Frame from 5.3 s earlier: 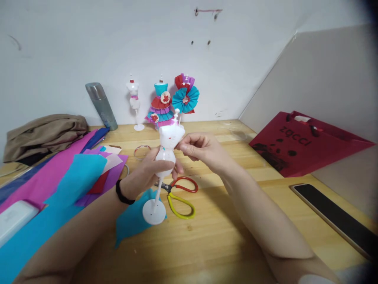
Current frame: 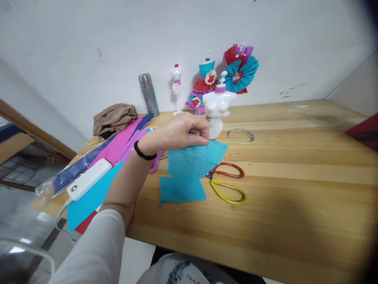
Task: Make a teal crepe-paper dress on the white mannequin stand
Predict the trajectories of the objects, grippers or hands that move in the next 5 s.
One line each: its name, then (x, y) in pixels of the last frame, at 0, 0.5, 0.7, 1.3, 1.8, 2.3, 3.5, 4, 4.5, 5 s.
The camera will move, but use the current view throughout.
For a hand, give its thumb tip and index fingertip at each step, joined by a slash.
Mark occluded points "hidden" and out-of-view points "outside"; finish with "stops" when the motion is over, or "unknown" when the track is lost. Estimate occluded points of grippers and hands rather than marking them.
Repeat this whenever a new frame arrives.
large teal crepe-paper piece: (195, 159) (198, 158) (202, 157) (215, 144) (237, 112) (232, 138) hidden hidden hidden (270, 125)
left hand: (207, 142)/(202, 146) (207, 141)/(200, 144) (208, 138)/(199, 141) (213, 124)/(202, 121) (216, 125)/(217, 122) (218, 141)/(221, 139) (208, 115)/(200, 145) (282, 183)/(295, 182) (248, 148)/(240, 150) (216, 127)/(212, 126)

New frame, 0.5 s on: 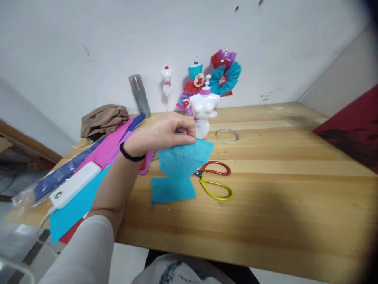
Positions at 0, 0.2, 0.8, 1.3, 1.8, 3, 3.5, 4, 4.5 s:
large teal crepe-paper piece: (184, 158) (185, 156) (192, 149) (204, 123) (198, 142) (232, 139) (305, 170) (272, 151) (221, 133)
left hand: (195, 141)/(189, 144) (195, 139)/(187, 141) (198, 124)/(189, 122) (201, 126)/(203, 123) (204, 141)/(207, 139) (194, 117)/(189, 145) (258, 177)/(272, 176) (230, 147)/(224, 149) (201, 127)/(199, 126)

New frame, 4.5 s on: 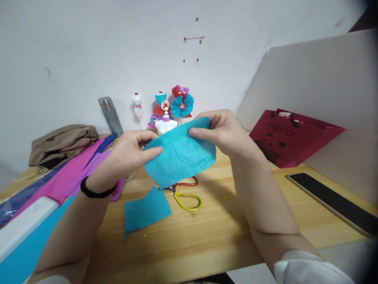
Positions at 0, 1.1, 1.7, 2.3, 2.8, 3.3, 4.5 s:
white mannequin stand with purple collar: (166, 130) (166, 130) (166, 130) (166, 130) (166, 130) (166, 130) (166, 144)
large teal crepe-paper piece: (180, 153) (168, 150) (167, 142) (165, 138) (164, 139) (163, 137) (164, 140)
left hand: (166, 150)/(164, 149) (146, 142)/(147, 137) (146, 135)/(148, 123) (149, 132)/(147, 129) (151, 133)/(148, 128) (151, 130)/(147, 130) (157, 134)/(152, 135)
right hand: (184, 133)/(193, 134) (190, 136)/(187, 131) (190, 131)/(189, 132) (182, 129)/(180, 118) (182, 131)/(177, 123) (182, 132)/(182, 130) (181, 132)/(185, 129)

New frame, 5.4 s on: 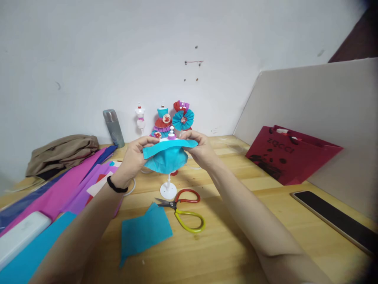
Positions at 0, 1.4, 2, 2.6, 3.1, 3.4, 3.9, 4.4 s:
left hand: (163, 149)/(161, 143) (158, 154)/(153, 151) (158, 150)/(154, 150) (159, 149)/(154, 150) (159, 148)/(153, 150) (158, 151)/(152, 152) (159, 160)/(153, 154) (159, 161)/(152, 155)

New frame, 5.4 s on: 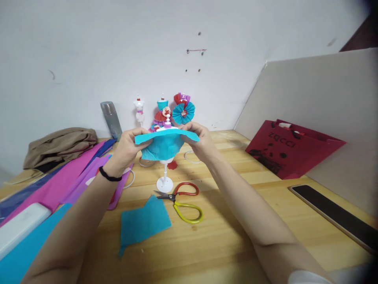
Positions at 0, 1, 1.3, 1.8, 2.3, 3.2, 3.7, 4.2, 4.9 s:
left hand: (157, 139)/(153, 141) (152, 135)/(146, 139) (154, 138)/(146, 144) (155, 146)/(149, 143) (154, 144)/(151, 138) (163, 151)/(152, 149) (161, 142)/(148, 143) (161, 138)/(154, 142) (165, 149)/(159, 141)
right hand: (179, 135)/(184, 135) (180, 131)/(186, 134) (179, 134)/(184, 135) (178, 143)/(181, 139) (177, 143)/(184, 141) (176, 140)/(183, 139) (174, 140)/(183, 139) (174, 142)/(178, 142) (170, 147)/(177, 145)

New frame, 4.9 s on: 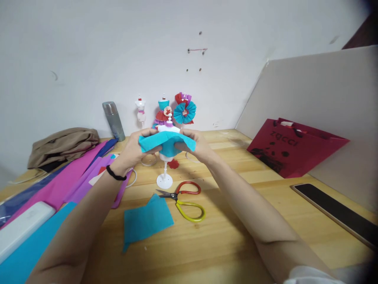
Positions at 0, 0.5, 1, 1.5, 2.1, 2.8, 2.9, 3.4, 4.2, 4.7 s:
left hand: (167, 148)/(161, 140) (170, 149)/(161, 146) (171, 150)/(161, 145) (171, 147)/(162, 142) (170, 148)/(161, 146) (170, 147)/(160, 145) (170, 147)/(160, 145) (167, 150)/(161, 144) (169, 145)/(157, 148) (169, 146)/(158, 148)
right hand: (172, 146)/(179, 144) (176, 145)/(179, 143) (173, 147)/(180, 143) (173, 147)/(177, 143) (172, 146)/(175, 143) (169, 144)/(168, 135) stops

